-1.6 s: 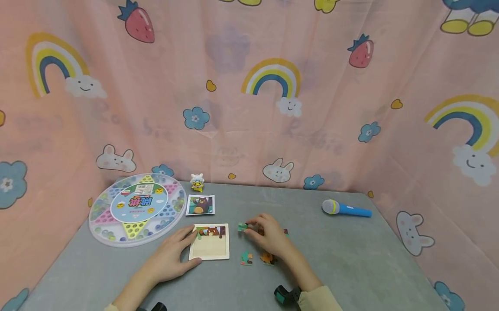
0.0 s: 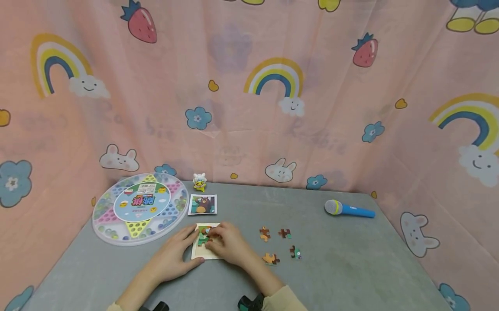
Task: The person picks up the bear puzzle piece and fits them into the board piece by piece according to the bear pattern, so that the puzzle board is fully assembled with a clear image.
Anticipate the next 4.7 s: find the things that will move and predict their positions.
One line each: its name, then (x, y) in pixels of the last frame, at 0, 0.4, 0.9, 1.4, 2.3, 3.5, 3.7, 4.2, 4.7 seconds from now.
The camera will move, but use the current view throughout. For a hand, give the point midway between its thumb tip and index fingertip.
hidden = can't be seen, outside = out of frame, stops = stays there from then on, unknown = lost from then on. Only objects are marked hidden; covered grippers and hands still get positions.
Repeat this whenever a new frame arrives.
right hand: (214, 239) (213, 239) (213, 237) (213, 238) (212, 237) (267, 220) (279, 219) (277, 226) (274, 231)

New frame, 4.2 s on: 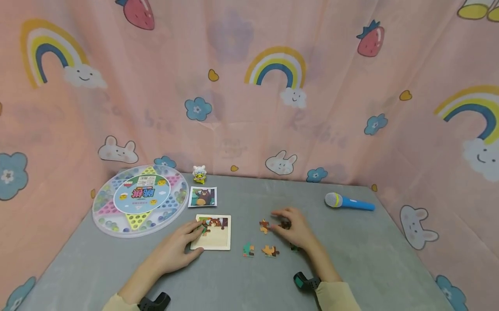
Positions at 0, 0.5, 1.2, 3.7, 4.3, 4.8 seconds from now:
orange and brown bear puzzle piece: (264, 226) (264, 226) (264, 226) (238, 210) (215, 224) (213, 232)
right hand: (277, 219) (274, 224) (273, 225) (247, 209) (225, 222) (223, 229)

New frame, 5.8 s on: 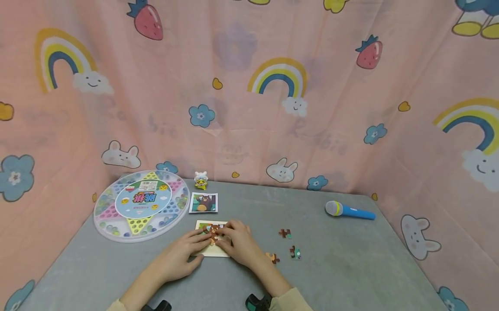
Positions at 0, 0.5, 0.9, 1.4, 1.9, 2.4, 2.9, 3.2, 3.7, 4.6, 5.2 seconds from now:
dark brown puzzle piece: (285, 233) (285, 233) (285, 233) (285, 233) (285, 233) (285, 232) (285, 232) (285, 231) (285, 222) (242, 212) (220, 229)
right hand: (223, 236) (234, 226) (267, 212) (293, 217) (295, 229) (294, 232) (294, 233) (294, 232) (294, 224) (252, 214) (229, 232)

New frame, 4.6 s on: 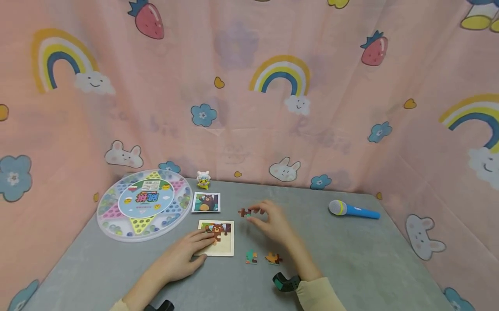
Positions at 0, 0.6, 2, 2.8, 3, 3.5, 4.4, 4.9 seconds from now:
dark brown puzzle piece: (245, 212) (223, 229) (224, 236) stops
right hand: (255, 214) (232, 231) (234, 237) (234, 237) (235, 236) (246, 221) (270, 237) (265, 251)

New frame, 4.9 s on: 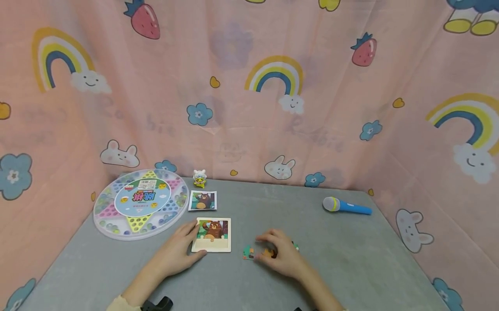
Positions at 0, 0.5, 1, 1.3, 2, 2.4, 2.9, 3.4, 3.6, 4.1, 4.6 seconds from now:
teal and orange corner puzzle piece: (248, 253) (248, 253) (248, 252) (248, 252) (249, 248) (254, 242) (258, 220) (238, 211) (229, 213) (208, 226) (203, 240)
right hand: (261, 247) (257, 252) (257, 252) (257, 252) (260, 248) (265, 240) (267, 220) (248, 212) (240, 212) (219, 227) (214, 239)

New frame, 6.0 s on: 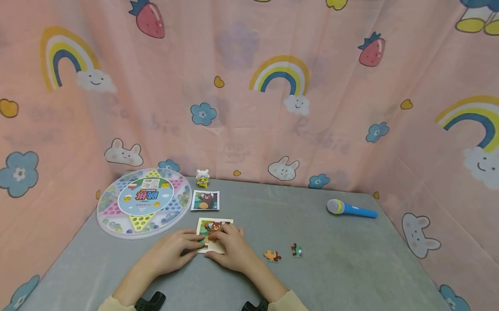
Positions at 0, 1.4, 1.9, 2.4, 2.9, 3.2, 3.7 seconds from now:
right hand: (214, 246) (215, 243) (223, 232) (255, 225) (281, 236) (283, 243) (280, 256)

